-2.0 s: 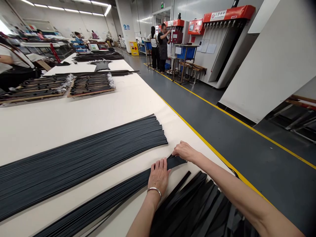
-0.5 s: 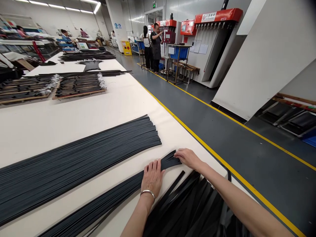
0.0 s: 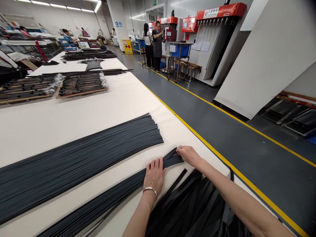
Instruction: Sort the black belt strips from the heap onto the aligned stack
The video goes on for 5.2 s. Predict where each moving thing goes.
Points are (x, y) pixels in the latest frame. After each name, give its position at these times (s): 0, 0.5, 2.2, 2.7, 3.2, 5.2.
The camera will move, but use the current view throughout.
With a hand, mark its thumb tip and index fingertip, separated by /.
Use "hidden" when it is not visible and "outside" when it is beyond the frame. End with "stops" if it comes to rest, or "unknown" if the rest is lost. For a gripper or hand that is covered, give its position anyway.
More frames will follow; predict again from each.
bundle of black belt strips: (113, 197) (114, 196) outside (65, 212) (26, 234) (51, 225)
left hand: (164, 168)/(163, 158) (164, 168)/(162, 158) outside outside outside outside
right hand: (179, 152)/(178, 154) (185, 160)/(182, 162) unknown

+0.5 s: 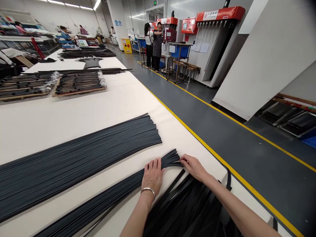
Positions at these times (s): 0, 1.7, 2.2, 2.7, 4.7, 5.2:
bundle of black belt strips: (111, 196) outside (61, 212) (19, 234) (46, 225) (35, 224)
left hand: (163, 168)/(161, 158) outside outside outside outside outside

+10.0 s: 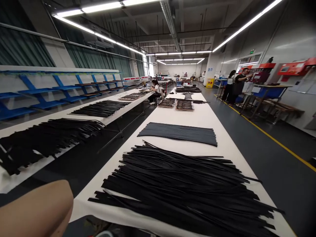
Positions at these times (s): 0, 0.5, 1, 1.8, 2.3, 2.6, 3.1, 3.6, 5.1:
bundle of black belt strips: hidden hidden hidden (173, 148) (178, 155) (175, 148) stops

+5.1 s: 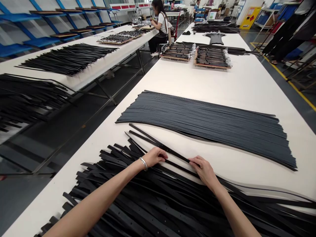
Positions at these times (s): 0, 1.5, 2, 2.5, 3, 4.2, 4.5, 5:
left hand: (165, 160)/(168, 159) (168, 155)/(167, 157) (163, 172)/(163, 172) (160, 168)/(165, 165) (164, 161)/(167, 159) (167, 164)/(167, 166) (168, 158)/(169, 160) (169, 155)/(173, 153)
right hand: (191, 162)/(187, 160) (191, 164)/(185, 159) (192, 165)/(187, 159) (191, 165)/(186, 159) (191, 165)/(186, 159) (190, 166)/(185, 161) (190, 166)/(185, 161) (190, 172)/(187, 165)

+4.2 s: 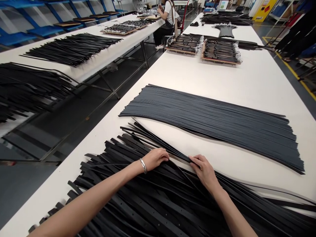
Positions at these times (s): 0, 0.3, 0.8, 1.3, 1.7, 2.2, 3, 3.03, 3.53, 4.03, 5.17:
bundle of black belt strips: (197, 163) (198, 163) (196, 166) (199, 161) (200, 160) (195, 159) (193, 158) (193, 158) (196, 159) (198, 159) (193, 157)
left hand: (169, 159)/(169, 161) (171, 153)/(171, 155) (171, 151)/(176, 149) (170, 151)/(174, 150) (170, 150)/(174, 149) (170, 151)/(174, 150) (172, 153)/(174, 150) (172, 154)/(174, 150) (144, 140)/(146, 138) (170, 164)/(171, 163) (176, 151)/(181, 147)
right hand: (192, 163)/(188, 157) (192, 162)/(188, 157) (193, 168)/(189, 161) (292, 201)/(286, 188) (189, 174)/(188, 172) (193, 174)/(192, 173) (189, 162)/(188, 165) (189, 162)/(188, 164) (191, 160)/(188, 153) (191, 159)/(189, 153) (303, 217)/(293, 205)

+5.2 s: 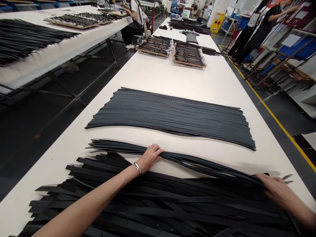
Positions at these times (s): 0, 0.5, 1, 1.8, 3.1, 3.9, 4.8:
left hand: (161, 157)/(165, 152) (161, 157)/(165, 152) (149, 176)/(153, 175) (153, 177)/(154, 173) (154, 165)/(153, 167) (148, 165)/(147, 167) (148, 166)/(147, 165)
right hand: (260, 185)/(254, 178) (200, 172)/(202, 156) (177, 162)/(173, 155) (176, 163)/(172, 155) stops

